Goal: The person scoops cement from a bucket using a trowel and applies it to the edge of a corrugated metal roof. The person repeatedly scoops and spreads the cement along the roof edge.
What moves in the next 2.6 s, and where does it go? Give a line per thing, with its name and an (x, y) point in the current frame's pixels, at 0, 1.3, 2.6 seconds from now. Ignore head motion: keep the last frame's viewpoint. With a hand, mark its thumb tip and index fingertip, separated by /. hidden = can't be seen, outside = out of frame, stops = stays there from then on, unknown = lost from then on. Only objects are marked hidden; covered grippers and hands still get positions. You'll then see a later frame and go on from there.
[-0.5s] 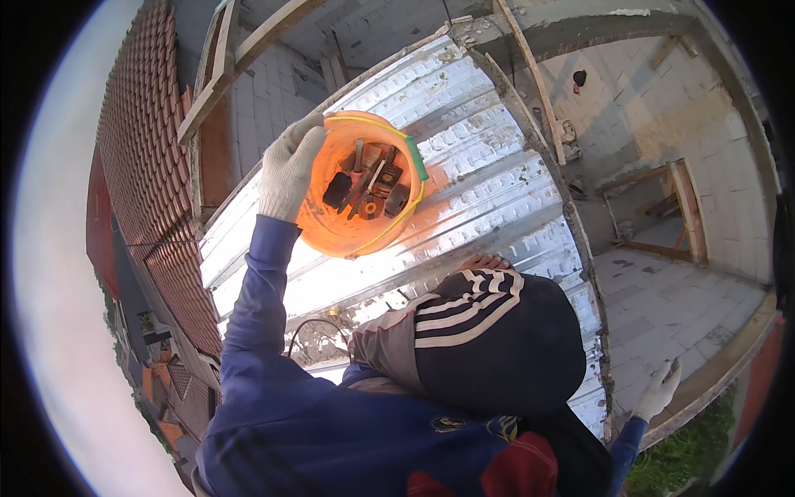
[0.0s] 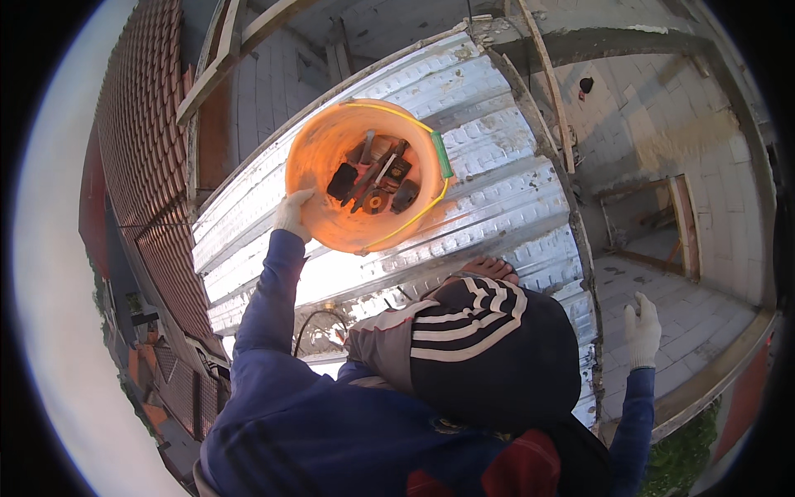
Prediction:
orange plastic bucket: (365, 176) (412, 151) (412, 151)
black plastic case: (342, 181) (387, 161) (749, 267)
left hand: (316, 201)/(316, 188) (373, 176)/(368, 170) (691, 226)/(701, 155)
right hand: (633, 310)/(641, 294) (669, 281)/(682, 255) (740, 302)/(757, 252)

